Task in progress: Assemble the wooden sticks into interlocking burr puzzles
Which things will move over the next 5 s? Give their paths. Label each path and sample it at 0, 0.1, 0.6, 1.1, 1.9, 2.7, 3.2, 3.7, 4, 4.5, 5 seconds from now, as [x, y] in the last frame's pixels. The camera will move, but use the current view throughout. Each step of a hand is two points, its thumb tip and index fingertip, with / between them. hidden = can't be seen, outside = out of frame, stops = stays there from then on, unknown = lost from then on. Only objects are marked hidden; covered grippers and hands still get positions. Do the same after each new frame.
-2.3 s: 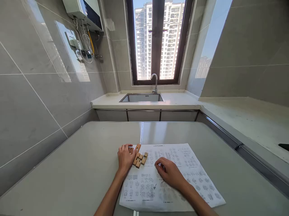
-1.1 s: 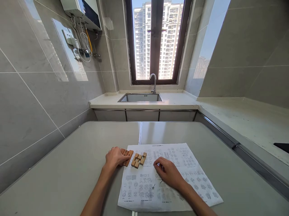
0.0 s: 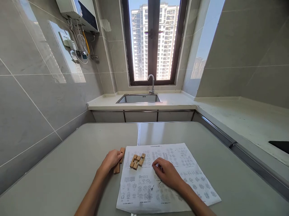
dark flat slotted wooden slat: [122, 154] [124, 150] [161, 167] [164, 160] [164, 161] [165, 159] [165, 153] [167, 147] [163, 148] stops
dark flat notched wooden slat: [117, 166] [119, 162] [155, 177] [155, 174] [155, 174] [157, 171] [162, 167] [158, 153] stops
light notched wooden stick: [142, 160] [142, 160] [142, 160] [142, 157] [136, 151] [135, 155] stops
left hand: [123, 155]/[117, 159] [125, 150]/[119, 155] [160, 159]/[158, 166] [156, 155]/[155, 153] [149, 152]/[148, 148] [157, 177]/[153, 178] [160, 171]/[156, 178] [157, 154]/[157, 161] stops
right hand: [155, 165]/[153, 169] [154, 165]/[153, 168] [159, 154]/[159, 161] [165, 150]/[163, 156] [164, 150]/[163, 157] [165, 150]/[164, 155] [167, 149]/[167, 153] [170, 148]/[166, 146] [169, 148]/[163, 144] [166, 150]/[163, 144] [163, 152]/[161, 145]

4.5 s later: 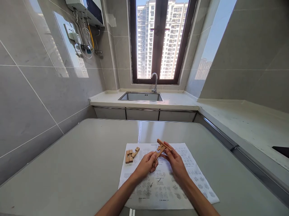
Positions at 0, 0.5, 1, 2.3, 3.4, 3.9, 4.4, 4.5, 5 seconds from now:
dark flat slotted wooden slat: [164, 145] [163, 146] [160, 148] [156, 151] [155, 150] [146, 143] [147, 143] [147, 143] [149, 145]
dark flat notched wooden slat: [160, 151] [159, 152] [158, 153] [158, 149] [158, 147] [147, 141] [147, 142] [147, 142] [153, 143]
dark flat notched wooden slat: [150, 158] [150, 158] [150, 158] [150, 158] [150, 158] [150, 158] [151, 161] [152, 160] [170, 145]
left hand: [158, 153]/[159, 159] [157, 153]/[158, 159] [157, 153]/[159, 156] [157, 153]/[159, 154] [157, 151]/[158, 155] [146, 145]/[147, 150] [148, 146]/[148, 147] [147, 146]/[148, 145] [149, 149]/[150, 149]
right hand: [167, 149]/[164, 142] [164, 151]/[162, 144] [162, 153]/[160, 145] [159, 159]/[155, 150] [162, 156]/[160, 151] [155, 165]/[150, 156] [155, 164]/[152, 160] [156, 163]/[154, 160] [172, 147]/[169, 151]

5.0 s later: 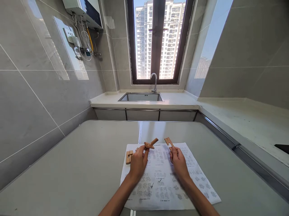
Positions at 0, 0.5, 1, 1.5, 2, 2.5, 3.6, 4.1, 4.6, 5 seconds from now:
dark flat slotted wooden slat: [149, 146] [153, 151] [153, 155] hidden hidden hidden [154, 156] stops
dark flat notched wooden slat: [152, 143] [151, 152] [153, 153] [154, 153] [154, 153] [155, 153] [157, 152] stops
dark flat notched wooden slat: [170, 145] [158, 150] [156, 152] stops
left hand: [149, 150]/[150, 149] [152, 155]/[153, 154] [153, 157]/[154, 157] [153, 157]/[154, 156] [153, 156]/[154, 156] [153, 157]/[153, 158] stops
right hand: [172, 147]/[169, 151] [160, 156]/[155, 151] [159, 158]/[156, 152] [158, 157]/[156, 151] [159, 156]/[156, 149] [159, 157]/[156, 148] [158, 158]/[160, 157] stops

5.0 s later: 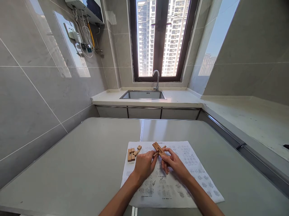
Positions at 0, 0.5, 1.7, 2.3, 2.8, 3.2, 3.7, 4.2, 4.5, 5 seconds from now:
dark flat slotted wooden slat: [156, 154] [155, 153] [166, 145] [184, 144] stops
dark flat notched wooden slat: [161, 149] [159, 149] [166, 146] [186, 143] stops
dark flat notched wooden slat: [159, 150] [157, 151] [165, 145] [183, 143] stops
light notched wooden stick: [138, 150] [138, 150] [138, 150] [138, 150] [139, 149] [139, 148] [148, 150] [159, 152] [159, 152] [164, 155]
light notched wooden stick: [133, 154] [133, 154] [133, 154] [133, 154] [133, 154] [136, 155] [143, 156] [153, 159] [154, 159] [157, 161]
light notched wooden stick: [130, 155] [130, 155] [130, 155] [130, 155] [130, 155] [135, 156] [143, 157] [151, 158] stops
left hand: [156, 156]/[156, 156] [155, 156]/[155, 158] [157, 157]/[157, 159] [159, 161]/[160, 164] [153, 153]/[155, 153] [139, 148]/[139, 143] [146, 154]/[149, 144] [160, 168]/[159, 148] [160, 174]/[156, 150] [159, 170]/[155, 154]
right hand: [162, 154]/[161, 153] [160, 154]/[159, 160] [169, 147]/[167, 154] [186, 145]/[183, 146] [161, 154]/[161, 159] [160, 156]/[158, 161] [159, 157]/[158, 162] [163, 157]/[160, 153] [164, 158]/[161, 149] [165, 157]/[164, 155]

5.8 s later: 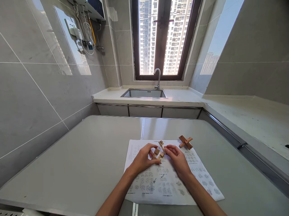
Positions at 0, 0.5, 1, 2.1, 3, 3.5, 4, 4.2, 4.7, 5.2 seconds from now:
light notched wooden stick: [163, 146] [165, 145] [159, 146] [159, 152] [160, 155] [160, 155] stops
light notched wooden stick: [155, 154] [152, 145] [157, 148] [158, 153] [159, 157] [159, 157] [159, 156] [158, 153] stops
left hand: [162, 165]/[159, 149] [153, 144]/[155, 145] [157, 149]/[161, 146] [157, 148]/[160, 150] [158, 150]/[160, 156] [160, 152]/[160, 155] [159, 150]/[160, 155] [163, 155]/[163, 151] [168, 166]/[164, 153] [168, 168]/[164, 153]
right hand: [166, 148]/[167, 146] [168, 149]/[165, 146] [164, 153]/[161, 146] [163, 151]/[161, 153] [162, 152]/[160, 159] [162, 152]/[161, 159] [162, 151]/[160, 159] [164, 149]/[162, 156] [164, 151]/[163, 157] [164, 150]/[164, 157]

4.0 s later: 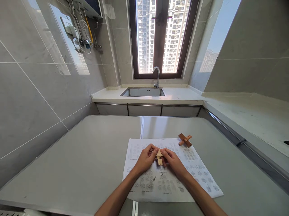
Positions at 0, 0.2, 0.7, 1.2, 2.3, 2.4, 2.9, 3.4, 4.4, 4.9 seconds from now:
light notched wooden stick: [159, 156] [161, 156] [160, 155] [161, 156] [149, 145] [149, 145] [153, 146] [157, 151] [159, 153] [160, 154]
light notched wooden stick: [158, 163] hidden hidden hidden [156, 157] [156, 155] [159, 150] [159, 153] [160, 151] [160, 155]
light notched wooden stick: [158, 155] [157, 151] [157, 152] [157, 153] [147, 143] [147, 143] [152, 143] [156, 147] [155, 150] [156, 155]
left hand: [158, 149]/[159, 153] [162, 154]/[162, 150] [167, 164]/[163, 152] [167, 166]/[163, 151] [156, 147]/[149, 140] [156, 147]/[149, 140] [160, 153]/[154, 140] [163, 160]/[160, 144] [166, 164]/[162, 147] [166, 168]/[164, 148]
right hand: [162, 149]/[160, 157] [163, 148]/[161, 154] [163, 149]/[162, 156] [163, 148]/[164, 156] [158, 161]/[158, 151] [158, 160]/[159, 149] [162, 154]/[160, 144] [163, 152]/[158, 147] [162, 151]/[161, 154] [163, 151]/[168, 162]

